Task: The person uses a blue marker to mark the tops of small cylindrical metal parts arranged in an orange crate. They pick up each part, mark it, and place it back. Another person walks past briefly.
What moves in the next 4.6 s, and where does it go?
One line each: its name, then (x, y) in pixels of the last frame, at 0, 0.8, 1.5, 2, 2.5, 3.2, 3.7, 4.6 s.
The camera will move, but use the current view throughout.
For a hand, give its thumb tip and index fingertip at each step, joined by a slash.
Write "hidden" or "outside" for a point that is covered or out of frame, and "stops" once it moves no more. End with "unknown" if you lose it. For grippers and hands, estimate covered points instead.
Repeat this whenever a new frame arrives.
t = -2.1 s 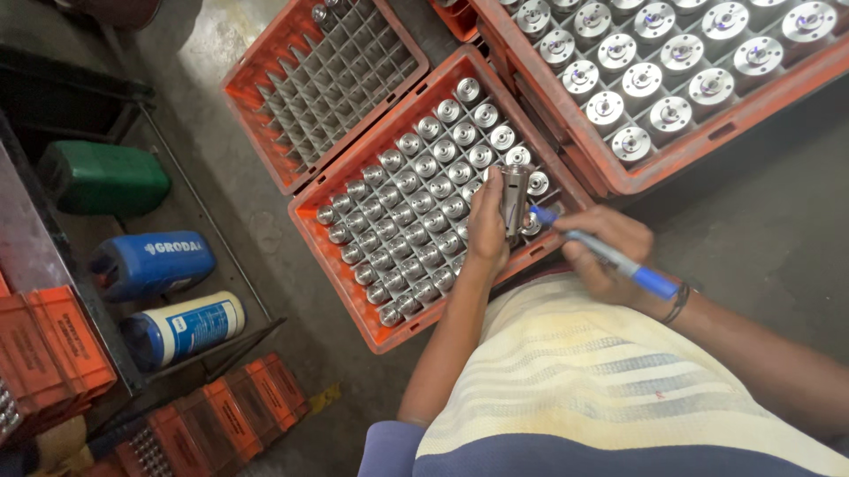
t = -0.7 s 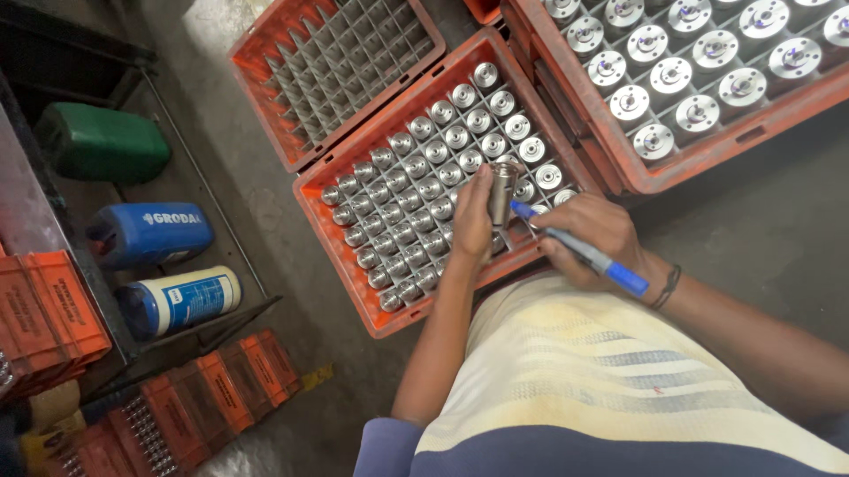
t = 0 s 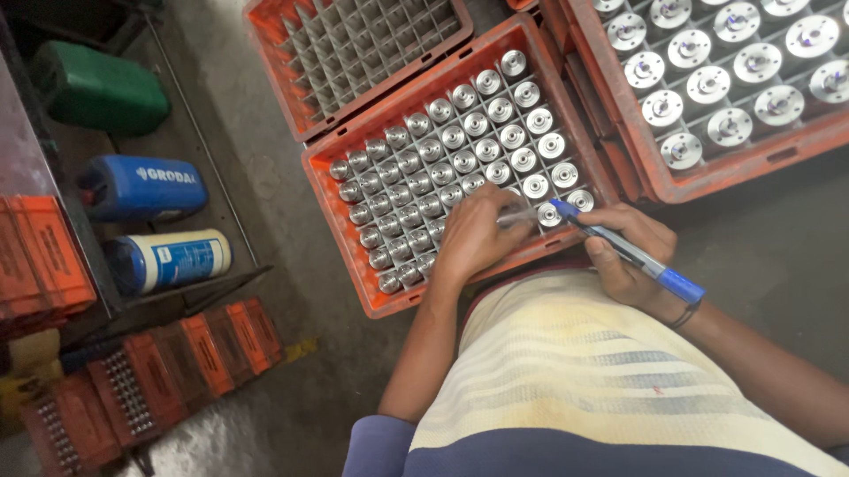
blue marker: (627, 252) (562, 185) hidden hidden hidden (71, 370) (97, 378) outside
orange crate of metal parts: (454, 167) (443, 162) (437, 183) (341, 223) (256, 279) (86, 412) (73, 415) hidden
left hand: (524, 217)/(521, 206) (346, 232)/(323, 231) (400, 246)/(400, 239) (317, 258)/(329, 248) (244, 288)/(258, 289) (83, 454)/(106, 439) (75, 462)/(103, 451) (306, 338)/(305, 334)
right hand: (585, 236)/(581, 218) (523, 184)/(513, 167) unknown

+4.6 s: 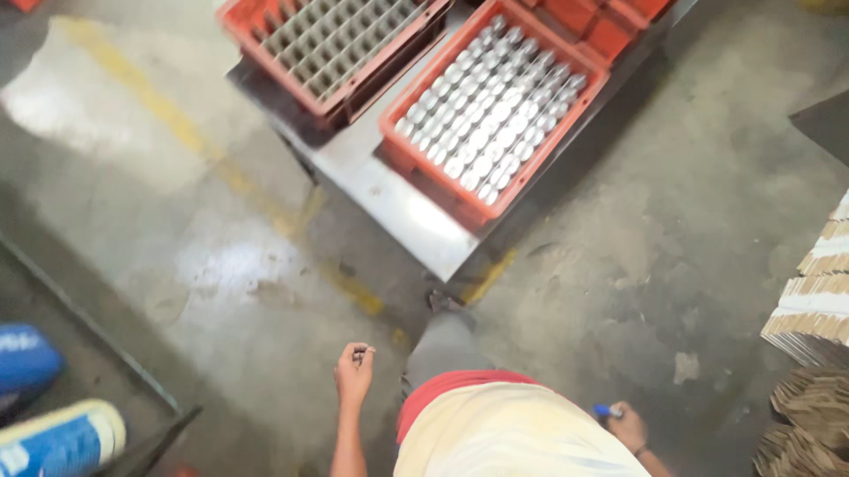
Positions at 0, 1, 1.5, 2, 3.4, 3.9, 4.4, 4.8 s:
blue marker: (609, 412) (632, 21) (700, 24) hidden (581, 78) outside outside outside
orange crate of metal parts: hidden outside outside (610, 2) (492, 61) (496, 57) (503, 51) (495, 55)
left hand: (375, 334)/(369, 334) outside (632, 15)/(587, 8) (552, 82)/(508, 77) (418, 139)/(403, 146) (419, 135)/(401, 139) (425, 126)/(393, 116) (411, 131)/(393, 138)
right hand: (593, 394)/(597, 394) (635, 27)/(630, 18) (692, 39)/(689, 23) outside (567, 93)/(573, 85) outside outside outside

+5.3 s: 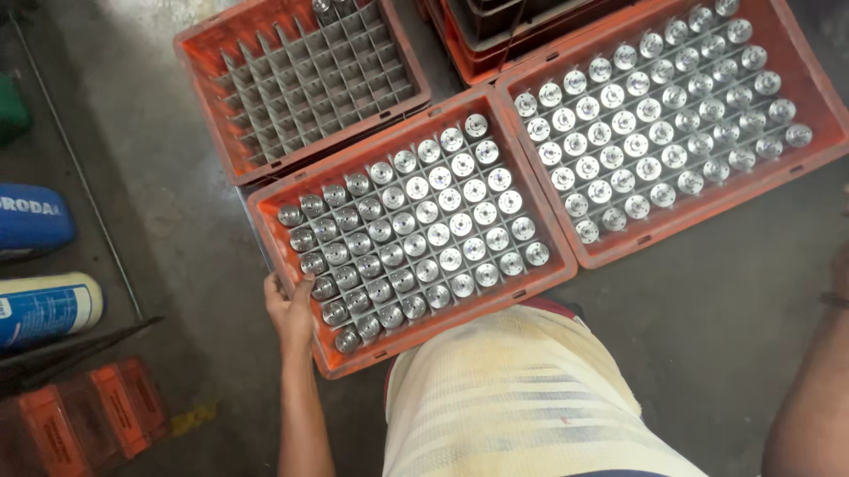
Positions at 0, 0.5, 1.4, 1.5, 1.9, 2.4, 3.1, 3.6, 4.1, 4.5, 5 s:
blue marker: hidden hidden hidden (614, 232) (501, 297) (456, 319) (472, 298) (450, 336) (452, 331) (469, 320) (459, 345)
cylindrical metal part: hidden hidden (337, 311) (337, 311) (319, 315) (378, 287) hidden hidden hidden hidden hidden
cylindrical metal part: hidden hidden (323, 285) (323, 285) (323, 285) (323, 285) (323, 285) (369, 289) (377, 300) (346, 301) hidden
left hand: (311, 262)/(290, 251) (284, 289)/(283, 300) (335, 318)/(319, 307) (349, 319)/(326, 305) (286, 305)/(323, 280) (352, 269)/(370, 253) (364, 307)/(340, 293) (336, 274)/(367, 261) (363, 286)/(364, 273) (357, 300)/(341, 287) (315, 289)/(333, 268)
right hand: (814, 188)/(821, 184) (715, 362)/(724, 360) (598, 241)/(602, 233) (572, 238)/(576, 229) (459, 289)/(448, 273) (420, 327)/(408, 317) (439, 296)/(428, 278) (419, 339)/(407, 324) (424, 340)/(411, 327) (440, 318)/(426, 301) (430, 335)/(419, 320)

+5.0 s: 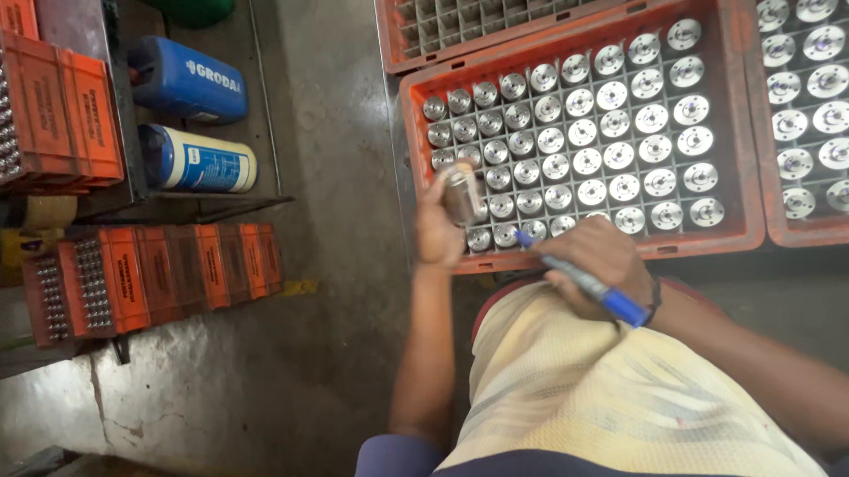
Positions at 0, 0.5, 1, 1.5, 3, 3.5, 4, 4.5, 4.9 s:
blue marker: (584, 281) (571, 280) (591, 259) (570, 272) (592, 249) (569, 266) (586, 261) (611, 255) (577, 267)
cylindrical metal part: (460, 193) (502, 209) (465, 184) hidden hidden hidden hidden hidden hidden
cylindrical metal part: hidden hidden hidden hidden (459, 241) (487, 219) (470, 242) hidden hidden
cylindrical metal part: hidden hidden hidden hidden hidden hidden hidden (492, 237) (505, 210)
left hand: (446, 183)/(468, 168) (503, 192)/(499, 177) (459, 205)/(446, 177) (428, 189)/(440, 167) (469, 238)/(458, 221) (471, 191)/(491, 187) (479, 242)/(474, 223) (503, 241)/(483, 222) (479, 183)/(517, 183)
right hand: (553, 261)/(546, 242) (545, 266)/(536, 248) (562, 248)/(550, 229) (542, 258)/(533, 239) (557, 245)/(547, 223) (531, 271)/(519, 250) (553, 255)/(542, 235) (577, 246)/(567, 225) (542, 265)/(534, 248)

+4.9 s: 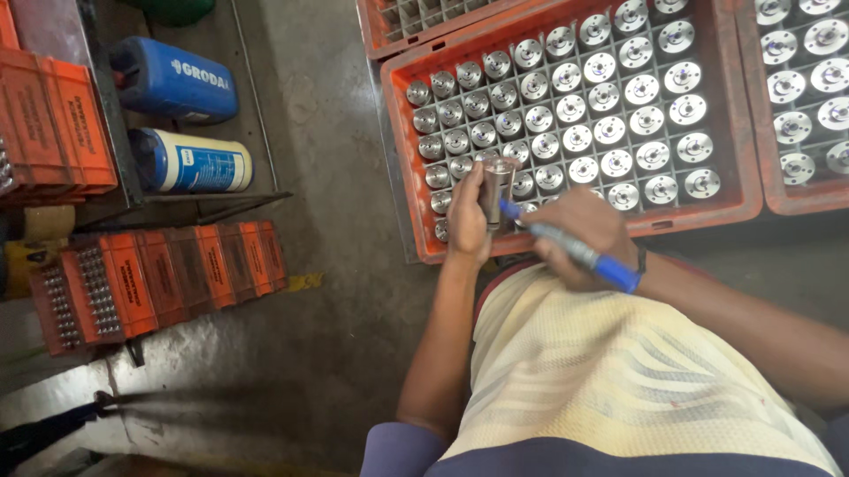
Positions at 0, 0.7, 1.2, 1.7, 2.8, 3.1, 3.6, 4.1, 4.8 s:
blue marker: (570, 246) (611, 235) (613, 235) (587, 243) (573, 264) (588, 251) (609, 233) (641, 230) (622, 238)
cylindrical metal part: (497, 192) (486, 220) hidden hidden hidden hidden hidden hidden hidden
cylindrical metal part: hidden hidden (472, 182) (507, 192) hidden hidden hidden hidden hidden
cylindrical metal part: hidden hidden hidden hidden (477, 165) (512, 182) (482, 164) hidden hidden
cylindrical metal part: hidden hidden hidden hidden hidden hidden hidden (492, 159) (531, 178)
left hand: (469, 165)/(508, 164) (496, 220)/(487, 199) (476, 176)/(470, 158) (496, 165)/(512, 158) (467, 151)/(480, 138) (498, 156)/(522, 153) (501, 168)/(484, 149) (505, 162)/(489, 136) (532, 155)/(535, 145)
right hand: (535, 247)/(526, 229) (574, 224)/(564, 204) (573, 227)/(563, 208) (551, 243)/(543, 225) (553, 244)/(544, 220) (552, 242)/(545, 223) (572, 228)/(565, 206) (598, 220)/(591, 195) (580, 237)/(574, 214)

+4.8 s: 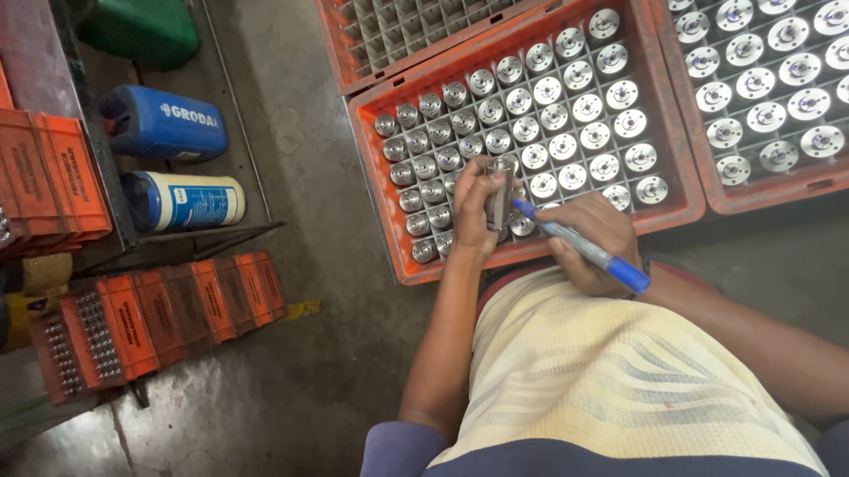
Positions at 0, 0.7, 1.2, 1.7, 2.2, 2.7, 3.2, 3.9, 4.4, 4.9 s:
blue marker: (581, 246) (617, 236) (581, 266) (607, 243) (638, 235) (606, 252) (639, 232) (635, 245) (634, 239) (668, 211)
cylindrical metal part: hidden (497, 169) (521, 183) (503, 169) hidden hidden hidden hidden hidden hidden
cylindrical metal part: hidden hidden hidden hidden (520, 161) (531, 182) (526, 161) hidden hidden hidden
cylindrical metal part: hidden hidden hidden hidden hidden hidden hidden (539, 145) (552, 168) (551, 155)
left hand: (497, 174)/(500, 163) (511, 173)/(485, 154) (505, 158)/(528, 154) (520, 169)/(510, 162) (536, 162)/(509, 144) (523, 153)/(546, 152) (543, 169)/(524, 148) (526, 122)/(552, 113) (558, 140)/(558, 133) (564, 159)/(554, 134)
right hand: (544, 248)/(535, 228) (583, 224)/(576, 203) (557, 245)/(549, 227) (575, 235)/(567, 215) (599, 223)/(595, 202) (573, 244)/(565, 224) (602, 221)/(597, 200) (611, 222)/(605, 200) (606, 219)/(599, 200) (634, 198)/(627, 176)

